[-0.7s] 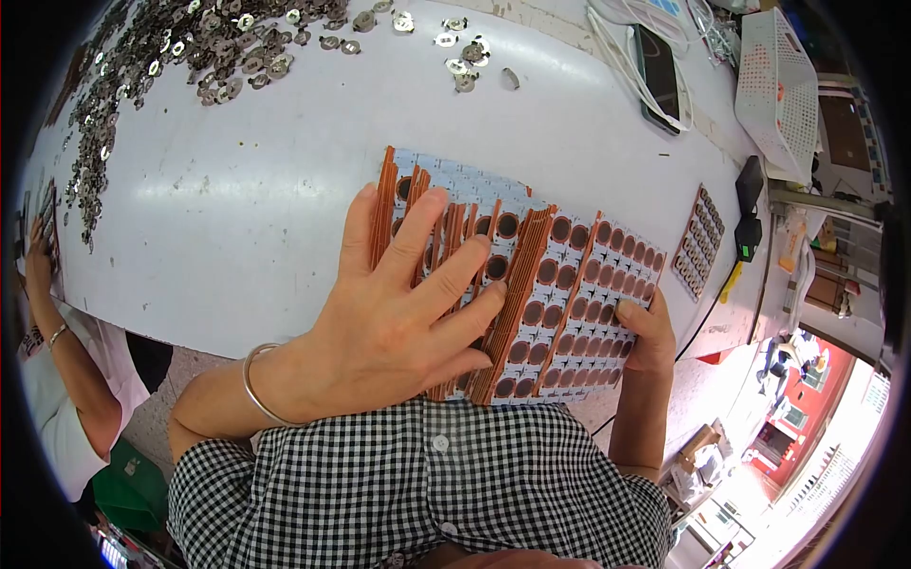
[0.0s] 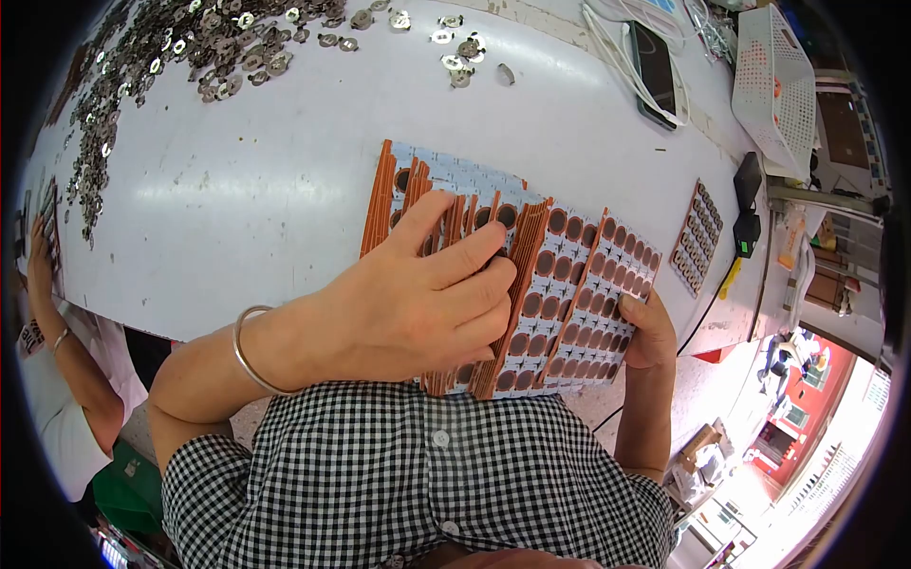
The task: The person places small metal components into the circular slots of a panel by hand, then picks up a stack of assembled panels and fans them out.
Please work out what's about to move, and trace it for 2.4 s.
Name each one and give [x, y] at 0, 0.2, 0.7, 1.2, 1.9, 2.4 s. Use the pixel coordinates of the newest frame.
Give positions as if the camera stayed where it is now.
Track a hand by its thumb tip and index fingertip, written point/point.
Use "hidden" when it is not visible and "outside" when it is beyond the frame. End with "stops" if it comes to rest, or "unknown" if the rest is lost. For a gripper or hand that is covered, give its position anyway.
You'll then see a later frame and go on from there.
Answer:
left hand: [481, 347]/[480, 307] [483, 344]/[477, 308] [480, 345]/[489, 306] [475, 358]/[497, 295] [477, 372]/[490, 308] [485, 392]/[508, 303]

